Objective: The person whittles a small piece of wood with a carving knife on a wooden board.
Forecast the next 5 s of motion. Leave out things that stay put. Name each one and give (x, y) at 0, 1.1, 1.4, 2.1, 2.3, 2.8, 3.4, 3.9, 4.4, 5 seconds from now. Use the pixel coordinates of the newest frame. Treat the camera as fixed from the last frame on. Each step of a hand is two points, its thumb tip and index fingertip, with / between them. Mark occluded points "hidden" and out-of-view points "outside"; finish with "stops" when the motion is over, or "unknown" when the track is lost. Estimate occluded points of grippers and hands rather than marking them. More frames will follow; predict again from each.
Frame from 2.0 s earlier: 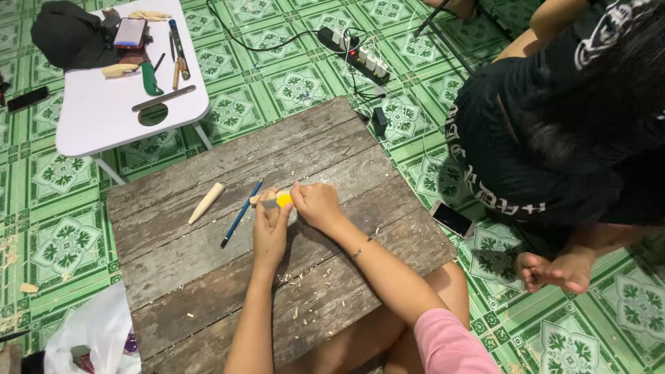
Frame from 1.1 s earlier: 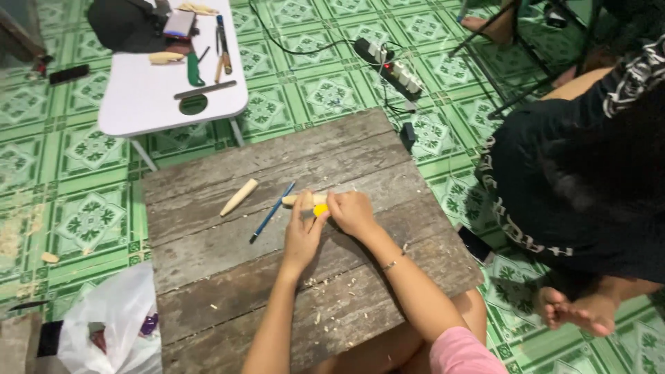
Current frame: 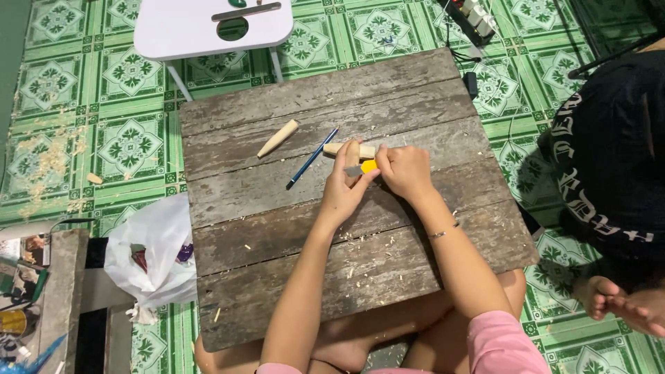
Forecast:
yellow utility knife: (370, 166) (368, 165) (369, 156) (366, 160) (368, 164) (367, 164) (365, 163) (367, 162) (363, 166) (373, 150)
tapered pale wood piece: (352, 163) (351, 162) (350, 164) (347, 166) (350, 164) (350, 164) (349, 163) (350, 164) (347, 160) (339, 162)
left hand: (380, 172)/(355, 140) (378, 170)/(355, 137) (375, 164)/(355, 142) (373, 168)/(352, 145) (376, 171)/(357, 144) (372, 170)/(353, 143) (375, 168)/(353, 143) (374, 170)/(356, 143) (370, 164)/(349, 136) (332, 155)/(339, 140)

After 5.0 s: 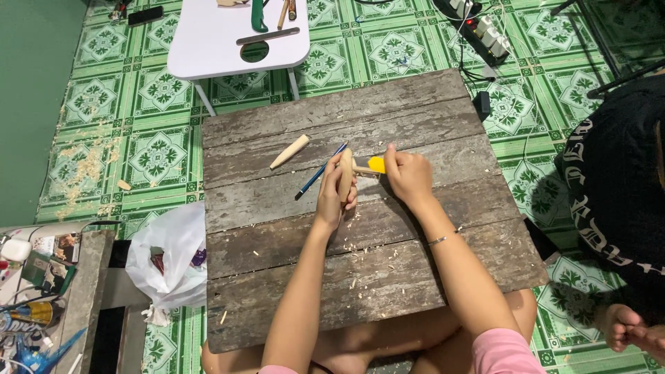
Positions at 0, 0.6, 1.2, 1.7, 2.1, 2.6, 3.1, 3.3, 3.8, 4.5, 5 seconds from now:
yellow utility knife: (378, 164) (368, 179) (370, 178) (370, 177) (370, 169) (369, 171) (370, 170) (370, 176) (371, 176) (375, 166) (389, 150)
left hand: (338, 168)/(346, 154) (374, 184)/(354, 148) (377, 185)/(359, 151) (374, 183)/(356, 152) (374, 178)/(354, 154) (372, 177)/(355, 155) (373, 177)/(357, 156) (375, 180)/(358, 150) (379, 181)/(362, 149) (363, 173)/(351, 161) (342, 163)/(339, 152)
right hand: (387, 149)/(395, 176) (374, 162)/(387, 182) (375, 162)/(388, 182) (380, 159)/(387, 180) (381, 156)/(384, 179) (380, 158)/(385, 181) (382, 157)/(386, 180) (380, 159)/(389, 183) (381, 159)/(391, 183) (390, 152)/(389, 182) (381, 147)/(392, 168)

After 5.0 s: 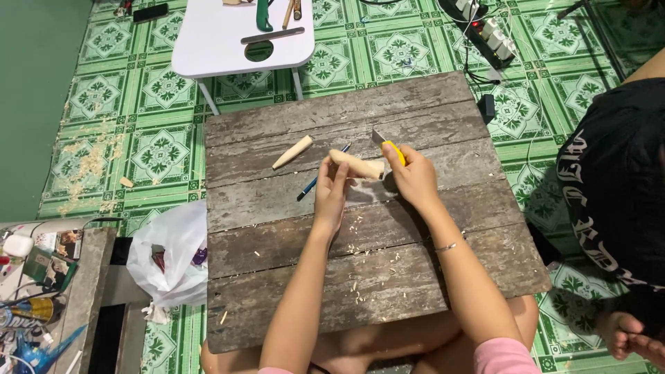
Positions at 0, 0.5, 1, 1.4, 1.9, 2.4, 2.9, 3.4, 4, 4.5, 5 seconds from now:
yellow utility knife: (393, 152) (381, 167) (377, 177) (396, 165) (376, 180) (374, 176) (374, 175) (374, 177) (373, 175) (374, 170) (375, 175)
left hand: (345, 164)/(342, 153) (366, 178)/(350, 157) (368, 188)/(357, 155) (366, 185)/(347, 149) (373, 191)/(357, 159) (371, 181)/(354, 152) (379, 177)/(355, 148) (378, 181)/(355, 148) (379, 177)/(350, 149) (378, 176)/(359, 153) (383, 181)/(357, 152)
right hand: (385, 148)/(395, 169) (377, 159)/(392, 175) (378, 164)/(390, 181) (405, 149)/(394, 143) (380, 167)/(394, 183) (387, 164)/(396, 184) stops

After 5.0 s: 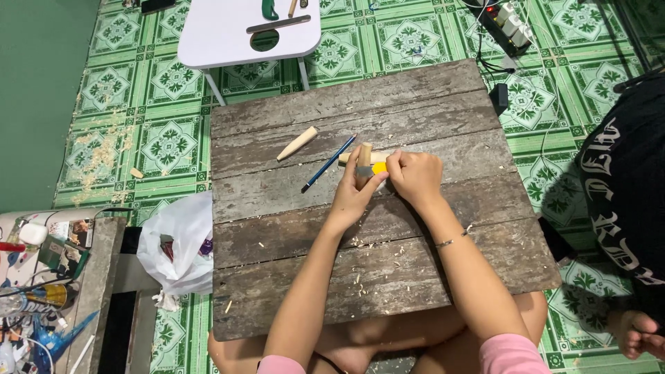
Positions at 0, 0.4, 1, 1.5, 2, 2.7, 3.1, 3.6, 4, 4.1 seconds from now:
left hand: (387, 173)/(361, 144) (385, 173)/(363, 141) (386, 173)/(361, 142) (384, 171)/(365, 148) (383, 176)/(366, 145) (391, 177)/(368, 140) (383, 172)/(370, 149) (385, 172)/(372, 150) (387, 175)/(371, 158) (388, 176)/(371, 159)

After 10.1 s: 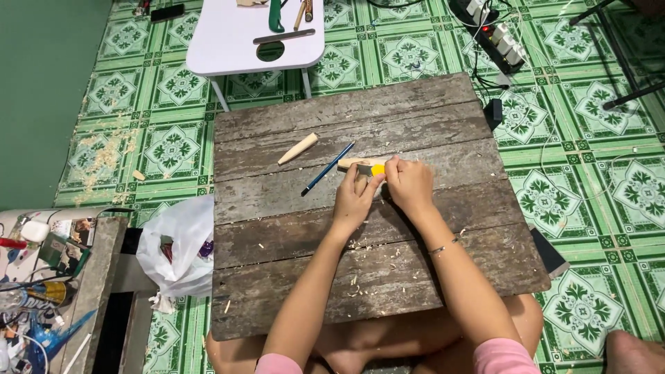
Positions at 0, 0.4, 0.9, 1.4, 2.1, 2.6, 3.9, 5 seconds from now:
left hand: (381, 178)/(369, 171) (384, 178)/(372, 169) (385, 178)/(371, 167) (387, 178)/(373, 167) (385, 181)/(373, 171) (391, 180)/(377, 176) (388, 186)/(374, 184) (383, 184)/(368, 176)

